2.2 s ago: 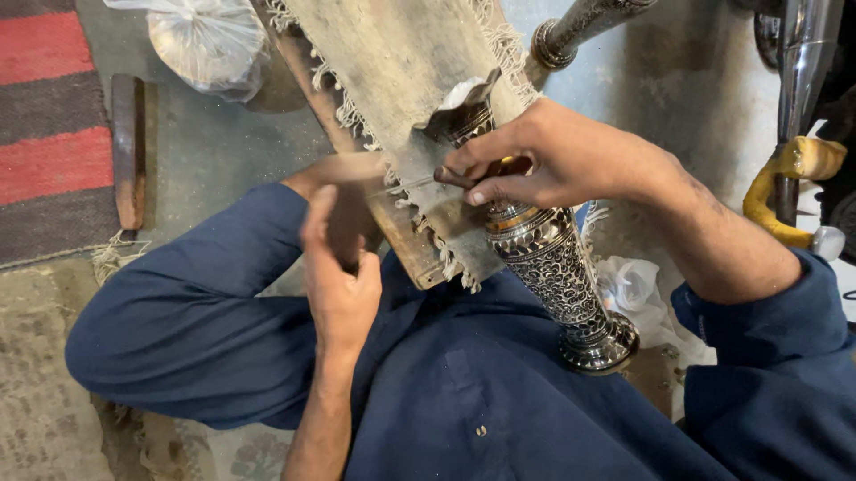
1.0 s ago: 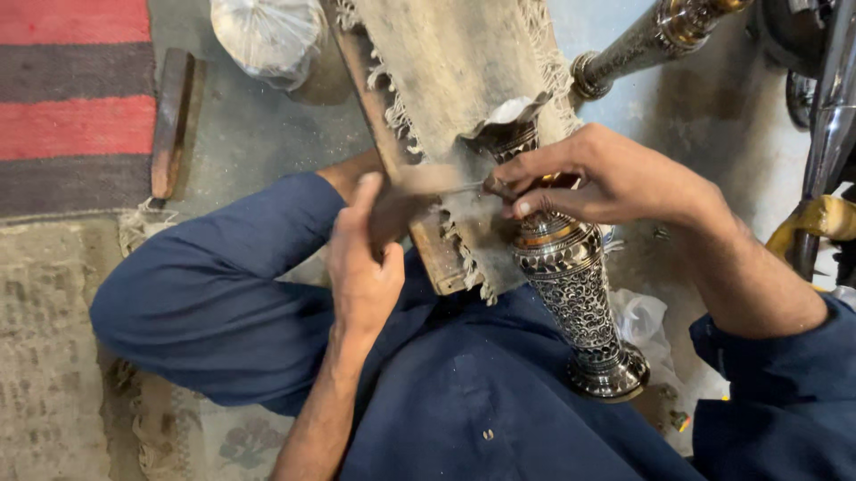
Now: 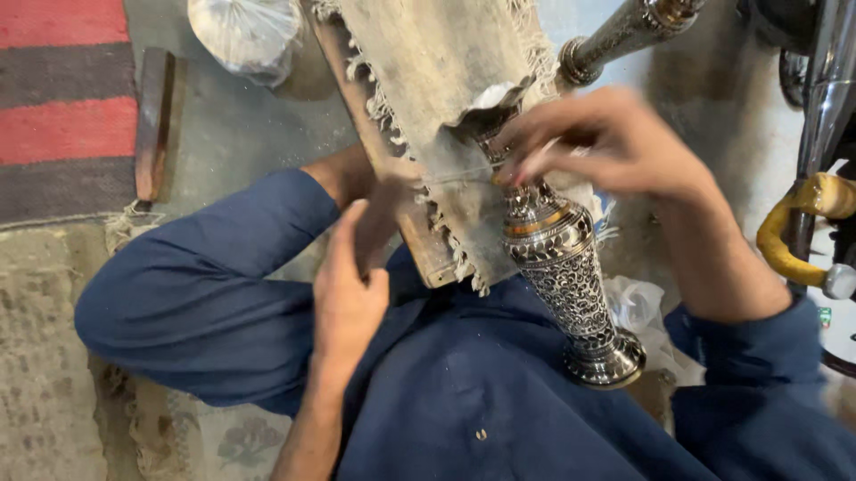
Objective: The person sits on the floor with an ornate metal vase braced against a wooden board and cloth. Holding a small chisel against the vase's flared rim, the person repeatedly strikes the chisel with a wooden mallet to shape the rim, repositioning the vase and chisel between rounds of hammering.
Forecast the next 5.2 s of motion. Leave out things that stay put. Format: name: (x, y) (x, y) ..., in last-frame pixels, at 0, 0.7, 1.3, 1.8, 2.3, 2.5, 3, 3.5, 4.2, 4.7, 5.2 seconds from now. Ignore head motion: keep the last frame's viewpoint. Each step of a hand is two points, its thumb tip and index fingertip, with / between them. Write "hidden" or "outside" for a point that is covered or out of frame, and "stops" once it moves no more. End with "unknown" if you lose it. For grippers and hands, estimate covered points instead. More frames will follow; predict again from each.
ornate engraved metal vase: (550, 240) (550, 240) (550, 240) (549, 245) (500, 138) (493, 112) (485, 124) (482, 112) (484, 113) (492, 127) (492, 127)
wooden stick mallet: (380, 218) (411, 289) (442, 358) (442, 358) (442, 358) (442, 358) (442, 358) (442, 358) (442, 358) (442, 358) (340, 220)
small metal chisel: (504, 158) hidden hidden hidden hidden hidden hidden hidden (676, 161) (614, 49) (423, 59)
thin string loop: (455, 176) (455, 176) (455, 176) (470, 148) (473, 71) (490, 140) (474, 171) (459, 183) stops
left hand: (373, 263)/(352, 205) (467, 273)/(485, 218) (510, 243)/(555, 195) (500, 180)/(484, 176) (506, 94)/(490, 102) (524, 155)/(509, 153) (508, 223)/(499, 195) (615, 267)/(623, 243) (597, 266)/(587, 256) (470, 289)/(465, 279) (366, 275)/(330, 231)
right hand: (528, 164)/(512, 132) (614, 166)/(621, 162) (626, 282)/(597, 247) (580, 338)/(582, 250) (523, 233)/(546, 136) (510, 214)/(538, 132) (545, 221)/(551, 165) (580, 213)/(602, 181) (655, 167)/(668, 158) (613, 73)/(609, 43) (434, 92)/(428, 69)

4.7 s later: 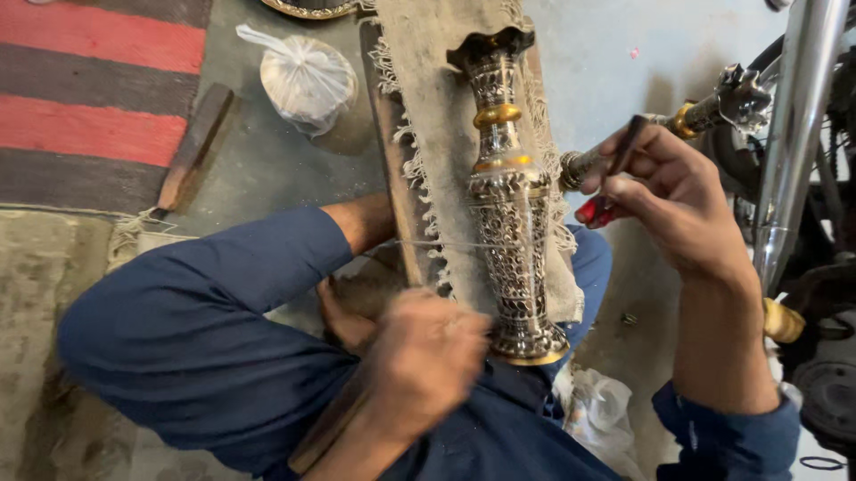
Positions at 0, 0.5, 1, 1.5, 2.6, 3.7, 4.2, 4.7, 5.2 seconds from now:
wooden stick mallet: (341, 408) (353, 254) (299, 209) (321, 202) (343, 170) (354, 175) (316, 165) (346, 164) (337, 171)
small metal chisel: (615, 163) (470, 140) (475, 144) (443, 145) (438, 149) (439, 155) (431, 153) (434, 144) (443, 144)
left hand: (472, 337)/(471, 325) (369, 313)/(345, 265) (371, 262)/(358, 231) (367, 264)/(351, 229) (357, 233)/(333, 159) (359, 231)/(332, 161) (359, 230)/(331, 163) (362, 234)/(341, 163) (358, 238)/(336, 173)
right hand: (613, 179)/(612, 158) (474, 165)/(471, 147) (475, 168)/(468, 137) (445, 169)/(438, 132) (444, 173)/(432, 134) (450, 173)/(430, 140) (442, 173)/(420, 141) (443, 164)/(430, 132) (455, 168)/(435, 127)

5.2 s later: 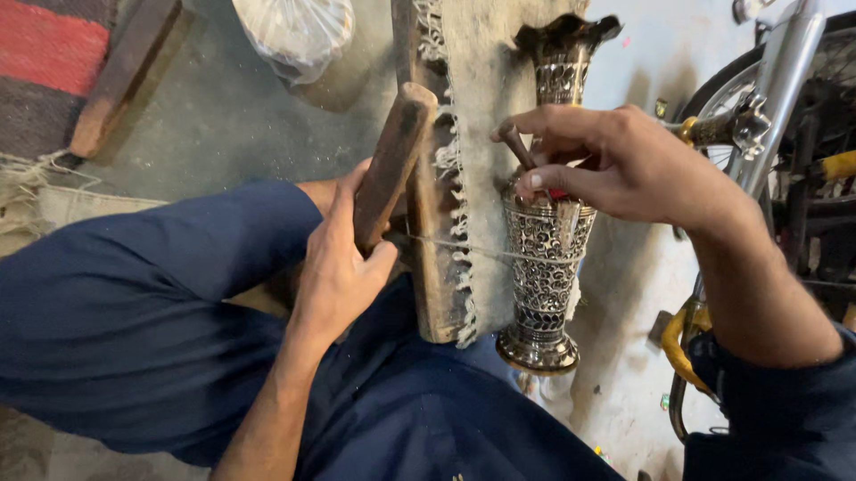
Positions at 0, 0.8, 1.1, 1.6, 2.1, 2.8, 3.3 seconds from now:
wooden stick mallet: (389, 168) (432, 179) (391, 167) (428, 179) (373, 166) (376, 157) (388, 190)
small metal chisel: (519, 150) (524, 165) (521, 165) (522, 165) (519, 165) (511, 154) (552, 158)
left hand: (384, 239)/(364, 157) (388, 226)/(382, 146) (387, 224)/(362, 146) (387, 226)/(372, 143) (389, 233)/(384, 150) (389, 225)/(347, 147) (396, 254)/(370, 176)
right hand: (531, 182)/(509, 127) (533, 193)/(508, 139) (538, 191)/(510, 138) (539, 191)/(502, 140) (538, 190)/(500, 144) (526, 183)/(499, 132) (559, 190)/(547, 148)

